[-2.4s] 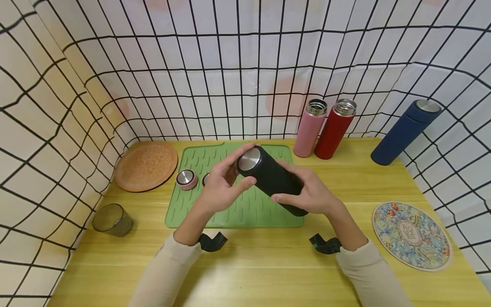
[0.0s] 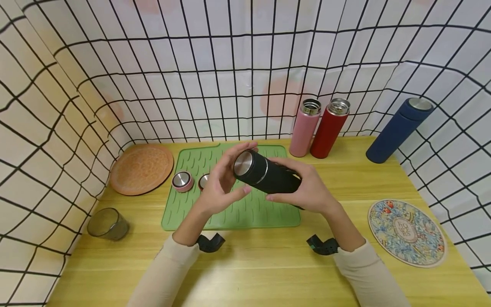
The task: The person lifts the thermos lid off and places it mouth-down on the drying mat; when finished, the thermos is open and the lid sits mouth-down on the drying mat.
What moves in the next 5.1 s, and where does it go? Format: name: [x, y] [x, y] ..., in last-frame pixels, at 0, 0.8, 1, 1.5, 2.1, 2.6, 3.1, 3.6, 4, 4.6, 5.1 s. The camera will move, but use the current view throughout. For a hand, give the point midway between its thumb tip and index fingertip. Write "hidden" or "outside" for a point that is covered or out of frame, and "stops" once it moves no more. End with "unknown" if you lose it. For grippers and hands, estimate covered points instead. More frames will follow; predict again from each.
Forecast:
black thermos body: [280, 181] [281, 182] [281, 180] [281, 179] [283, 179] [285, 179] [286, 168] [317, 151] [344, 148] [361, 135] [361, 128]
black thermos lid: [249, 166] [249, 168] [249, 169] [248, 170] [251, 169] [252, 168] [243, 161] [238, 158] [238, 162] [238, 172] [237, 180]
left hand: [254, 163] [254, 165] [254, 165] [255, 166] [255, 165] [256, 166] [249, 161] [243, 159] [243, 162] [243, 170] [242, 176]
right hand: [271, 179] [272, 180] [271, 180] [272, 180] [274, 179] [276, 179] [284, 169] [316, 151] [345, 141] [364, 127] [365, 119]

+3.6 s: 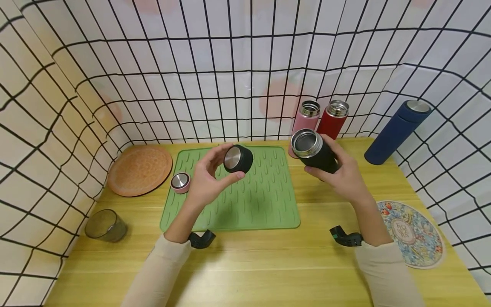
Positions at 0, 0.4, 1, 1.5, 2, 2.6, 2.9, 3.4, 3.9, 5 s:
black thermos body: [316, 153] [343, 149] [361, 136] [359, 130] [353, 130] [354, 131] stops
black thermos lid: [238, 159] [237, 163] [238, 173] [236, 181] stops
left hand: [242, 160] [242, 163] [242, 171] [241, 177] [241, 178] [242, 179] [243, 179] [245, 176] [243, 174] [252, 170]
right hand: [315, 152] [344, 142] [363, 129] [364, 121] [359, 121] [362, 121] [362, 123] [368, 126] [385, 131] [402, 130]

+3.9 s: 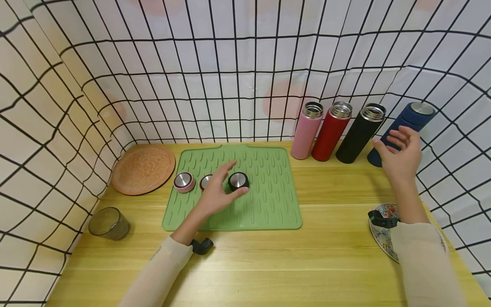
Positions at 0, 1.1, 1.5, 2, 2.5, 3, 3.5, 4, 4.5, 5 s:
blue thermos body: [393, 139] [396, 139] [398, 144] [390, 153] [340, 163] [304, 175] [282, 189] [280, 202] [277, 199] [273, 181]
blue thermos lid: [418, 113] [418, 113] [422, 120] [407, 126] [350, 132] [303, 147] [268, 168] [251, 184] [252, 182] [249, 169]
left hand: [246, 174] [255, 171] [259, 173] [262, 175] [266, 176] [268, 173] [265, 173] [266, 183] [266, 182] [258, 167]
right hand: [388, 133] [406, 132] [406, 134] [393, 141] [344, 149] [305, 164] [278, 182] [269, 194] [267, 193] [264, 181]

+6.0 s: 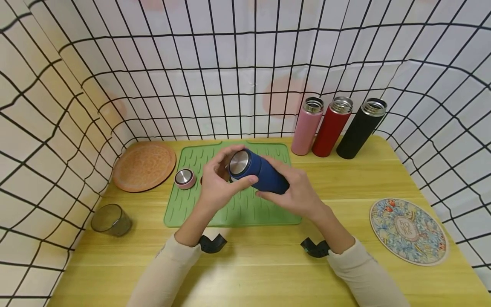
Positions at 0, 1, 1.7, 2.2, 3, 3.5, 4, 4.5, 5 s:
blue thermos body: [272, 177] [284, 180] [283, 179] [283, 178] [283, 179] [282, 180] stops
blue thermos lid: [244, 165] [255, 171] [255, 171] [255, 170] [255, 168] [254, 169] stops
left hand: [253, 163] [258, 169] [257, 168] [257, 168] [258, 166] [258, 168] stops
right hand: [263, 177] [273, 179] stops

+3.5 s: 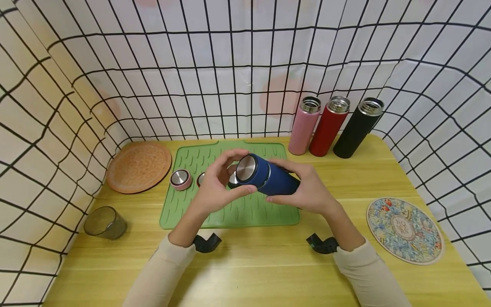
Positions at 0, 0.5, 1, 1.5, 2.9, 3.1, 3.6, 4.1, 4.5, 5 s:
blue thermos body: [279, 181] [279, 184] [280, 183] [280, 184] [319, 161] [335, 155] [363, 147] [390, 139] [393, 132] [385, 131]
blue thermos lid: [252, 171] [251, 173] [250, 173] [250, 173] [245, 160] [243, 159] [253, 163] [260, 169] [263, 174] [269, 179]
left hand: [255, 169] [256, 170] [256, 170] [257, 172] [248, 159] [247, 159] [259, 162] [265, 168] [268, 171] [272, 176]
right hand: [270, 180] [270, 182] [269, 182] [270, 182] [317, 155] [333, 148] [366, 137] [395, 130] [401, 122] [393, 120]

